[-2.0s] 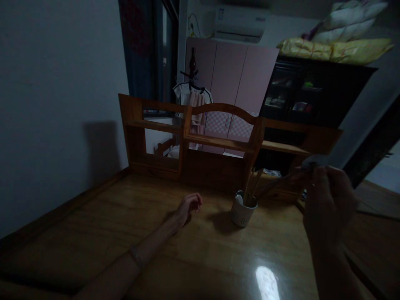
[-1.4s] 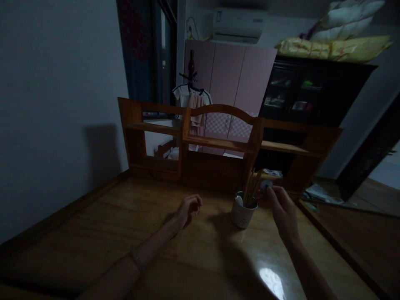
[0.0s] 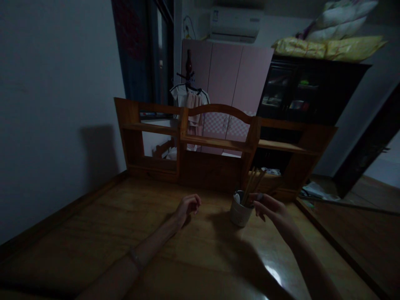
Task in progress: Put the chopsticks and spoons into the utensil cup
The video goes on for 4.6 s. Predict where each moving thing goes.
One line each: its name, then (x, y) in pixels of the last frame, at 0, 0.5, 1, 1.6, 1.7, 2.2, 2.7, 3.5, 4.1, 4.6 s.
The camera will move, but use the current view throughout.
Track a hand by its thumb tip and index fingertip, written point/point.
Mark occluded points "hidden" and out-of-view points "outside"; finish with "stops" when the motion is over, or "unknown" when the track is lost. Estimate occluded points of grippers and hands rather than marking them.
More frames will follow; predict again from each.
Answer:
left hand: (197, 203)/(199, 204) (197, 203)/(199, 205) (198, 203)/(199, 205) (214, 215)/(209, 219) (215, 219)/(209, 228) (214, 221)/(205, 233) (215, 222)/(207, 234) (214, 223)/(213, 229) (213, 230)/(200, 233) (213, 229)/(199, 232)
right hand: (256, 201)/(251, 197) (265, 198)/(263, 189) (288, 201)/(284, 191) (214, 233)/(218, 240) (217, 227)/(220, 235) (219, 226)/(219, 231) (219, 225)/(219, 230) (221, 225)/(220, 231) (215, 231)/(215, 241) (215, 232)/(214, 241)

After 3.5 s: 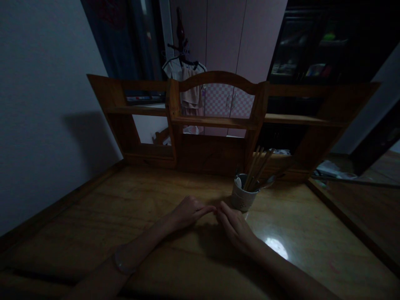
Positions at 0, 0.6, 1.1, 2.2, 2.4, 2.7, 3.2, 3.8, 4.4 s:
left hand: (212, 210)/(212, 215) (211, 216)/(198, 219) (211, 216)/(197, 218) (211, 220)/(196, 218) (211, 220)/(197, 218) (211, 218)/(196, 218) (215, 218)/(204, 223) (216, 208)/(214, 220) (214, 208)/(217, 220)
right hand: (219, 213)/(218, 218) (212, 220)/(212, 229) (211, 220)/(211, 229) (211, 222)/(212, 229) (211, 223)/(211, 230) (211, 224)/(211, 231) (215, 215)/(215, 221) (216, 209)/(219, 221) (217, 209)/(220, 222)

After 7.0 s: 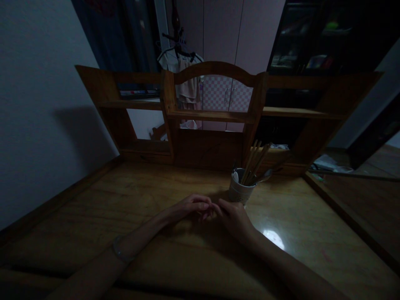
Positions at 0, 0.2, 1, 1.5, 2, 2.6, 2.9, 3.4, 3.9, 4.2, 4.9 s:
right hand: (214, 207)/(216, 215) (213, 207)/(215, 216) (213, 208)/(214, 217) (213, 209)/(213, 217) (213, 208)/(211, 217) (213, 208)/(211, 217) (213, 210)/(212, 217) (213, 208)/(212, 217) (213, 208)/(214, 216) (213, 209)/(215, 215) (212, 208)/(208, 217)

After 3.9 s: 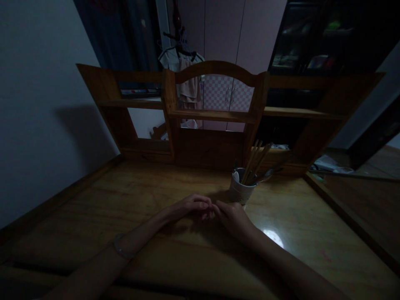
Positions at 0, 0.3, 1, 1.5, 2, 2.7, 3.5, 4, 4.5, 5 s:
left hand: (209, 205)/(212, 214) (210, 206)/(212, 214) (209, 206)/(212, 214) (209, 206)/(211, 215) (210, 207)/(212, 214) (209, 209)/(212, 217) (210, 209)/(213, 215) (209, 208)/(212, 216) (211, 208)/(213, 216) (207, 192)/(210, 197)
right hand: (214, 207)/(214, 216) (213, 209)/(215, 215) (213, 207)/(209, 216) (212, 208)/(210, 217) (213, 209)/(213, 214) (212, 210)/(207, 220) (213, 212)/(213, 215) (213, 209)/(210, 216) (212, 211)/(212, 217) (228, 201)/(233, 212)

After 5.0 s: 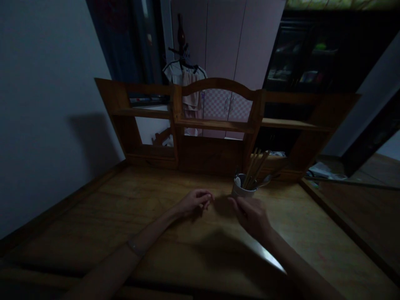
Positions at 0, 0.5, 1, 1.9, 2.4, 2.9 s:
perforated metal utensil cup: (243, 187) (243, 187) (230, 191) (201, 194) (195, 199) (193, 198)
metal spoon: (264, 181) (264, 181) (248, 173) (187, 169) (181, 178) hidden
bunch of wooden chopsticks and spoons: (254, 170) (254, 170) (238, 164) (195, 165) (187, 173) (177, 177)
left hand: (211, 196)/(213, 200) (208, 189)/(209, 193) (202, 184)/(200, 170) (197, 180)/(202, 178) (190, 176)/(200, 178) (181, 171)/(190, 180)
right hand: (231, 203)/(236, 214) (254, 201)/(258, 183) (226, 192)/(234, 177) (197, 200)/(203, 176) (190, 205)/(202, 175) (190, 206)/(201, 176)

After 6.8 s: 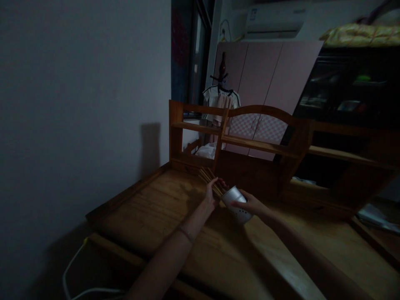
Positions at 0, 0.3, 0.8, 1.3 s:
perforated metal utensil cup: (237, 205) (236, 206) (242, 220) (281, 216)
bunch of wooden chopsticks and spoons: (212, 183) (212, 184) (214, 189) (215, 194)
right hand: (231, 203)/(231, 194) (231, 201)/(230, 195) (237, 217)/(232, 202) (278, 213)/(275, 200)

